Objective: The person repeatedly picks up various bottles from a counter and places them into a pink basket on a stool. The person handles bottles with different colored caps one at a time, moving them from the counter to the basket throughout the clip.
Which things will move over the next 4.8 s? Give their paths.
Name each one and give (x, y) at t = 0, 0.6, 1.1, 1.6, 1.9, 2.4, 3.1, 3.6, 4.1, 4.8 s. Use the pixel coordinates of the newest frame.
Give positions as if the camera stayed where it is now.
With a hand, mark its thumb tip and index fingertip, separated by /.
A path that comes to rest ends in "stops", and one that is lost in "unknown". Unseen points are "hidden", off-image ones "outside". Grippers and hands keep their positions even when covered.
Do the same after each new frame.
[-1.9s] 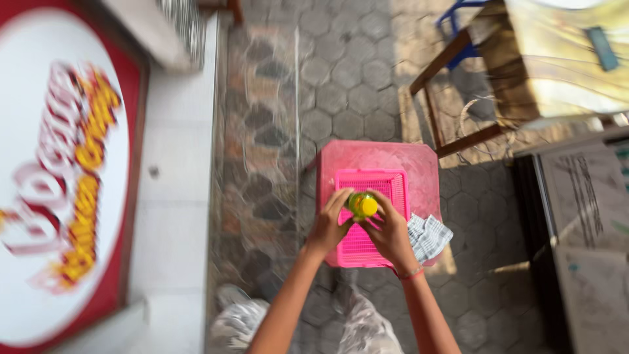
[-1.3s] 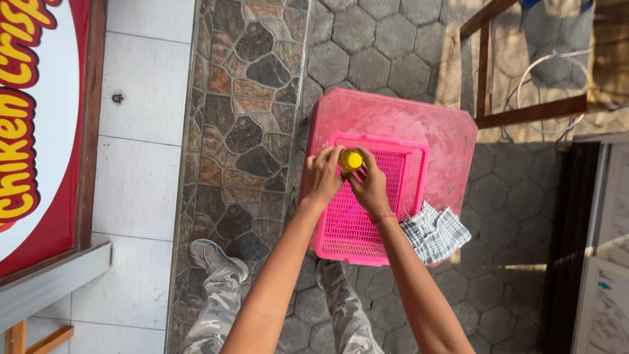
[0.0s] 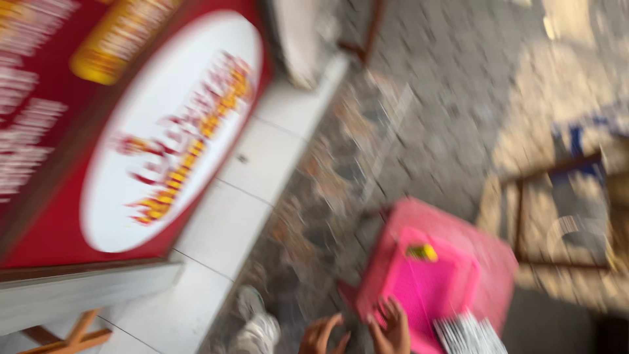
dark tea bottle with green label: hidden outside outside outside outside outside (57, 118) outside (473, 307) (440, 248)
left hand: (347, 333)/(339, 313) (118, 269)/(96, 245) outside outside outside outside (29, 169)/outside outside/(390, 340) (466, 324)/(466, 296) (437, 268)/(434, 250)
right hand: (367, 313)/(391, 291) (177, 238)/(194, 208) outside unknown

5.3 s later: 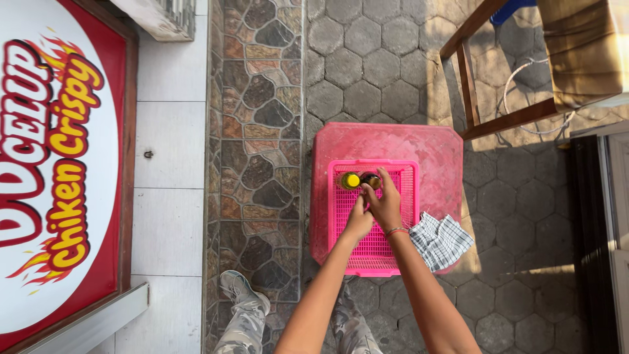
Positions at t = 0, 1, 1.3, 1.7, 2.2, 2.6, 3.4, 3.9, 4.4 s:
dark tea bottle with green label: (370, 182) hidden hidden hidden hidden hidden hidden (385, 180) (385, 180)
left hand: (372, 210)/(365, 189) outside outside unknown
right hand: (365, 185)/(378, 168) outside outside unknown

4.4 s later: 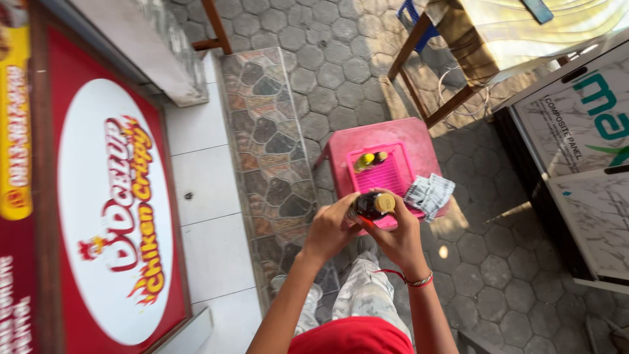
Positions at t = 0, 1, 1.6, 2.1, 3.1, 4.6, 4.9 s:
dark tea bottle with green label: (371, 206) (380, 154) (381, 152) (392, 151) stops
left hand: (366, 225)/(357, 194) (387, 171)/(374, 160) (394, 171)/(381, 159) (387, 202)/(376, 194) (162, 291)/(148, 283) outside outside
right hand: (362, 221)/(375, 191) (380, 151)/(383, 135) (382, 150)/(387, 133) (381, 180)/(382, 164) (153, 280)/(138, 267) unknown

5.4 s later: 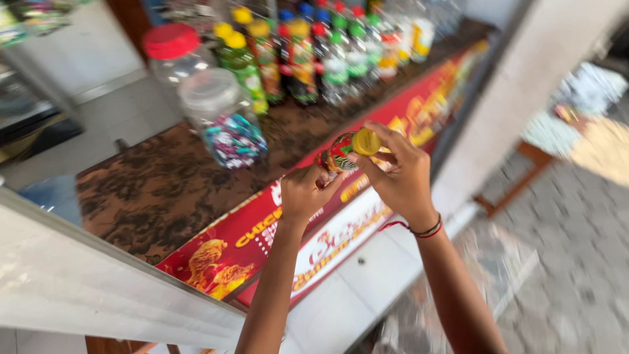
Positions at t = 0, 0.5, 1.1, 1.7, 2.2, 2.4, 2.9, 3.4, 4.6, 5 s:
red-labelled Javana tea bottle: (344, 153) (477, 328) outside outside outside outside outside stops
red-labelled Javana tea bottle: (301, 61) (301, 61) (301, 61) (301, 61) (301, 61) (301, 61) (301, 61) (301, 61) (301, 61) (299, 92)
left hand: (345, 173)/(322, 178) outside/(468, 337) outside outside outside outside outside outside (315, 130)/(305, 121) (313, 130)/(301, 127)
right hand: (352, 157)/(365, 124) (492, 346)/(524, 326) outside outside outside outside outside outside (292, 71)/(292, 36) (296, 96)/(298, 71)

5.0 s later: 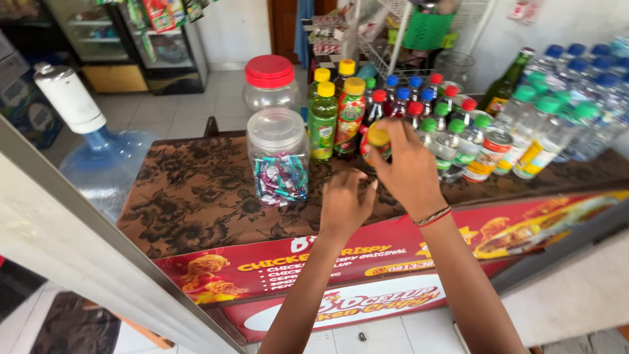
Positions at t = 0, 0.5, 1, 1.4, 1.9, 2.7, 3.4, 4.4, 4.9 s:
red-labelled Javana tea bottle: (376, 144) (420, 214) outside outside outside outside outside stops
left hand: (375, 185)/(364, 176) (411, 238)/(394, 193) outside outside outside outside outside (348, 250)/(351, 237) (376, 193)/(371, 179)
right hand: (370, 148)/(383, 124) (418, 236)/(449, 207) outside outside outside outside outside (373, 252)/(380, 238) (366, 114)/(362, 90)

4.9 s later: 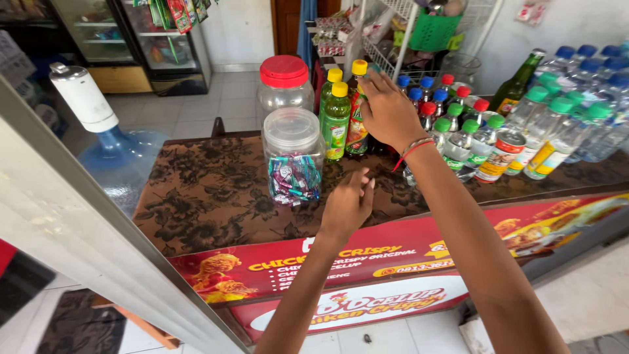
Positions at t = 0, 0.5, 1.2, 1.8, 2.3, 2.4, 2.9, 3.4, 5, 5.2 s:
red-labelled Javana tea bottle: (358, 126) (361, 125) (392, 177) outside outside outside outside outside hidden hidden
left hand: (374, 183)/(368, 169) (365, 179)/(359, 170) (391, 198)/(363, 181) outside outside outside outside outside outside (324, 319)/(331, 305)
right hand: (364, 102)/(360, 77) (360, 108)/(369, 94) (395, 166)/(418, 156) outside outside outside outside outside outside (374, 326)/(379, 313)

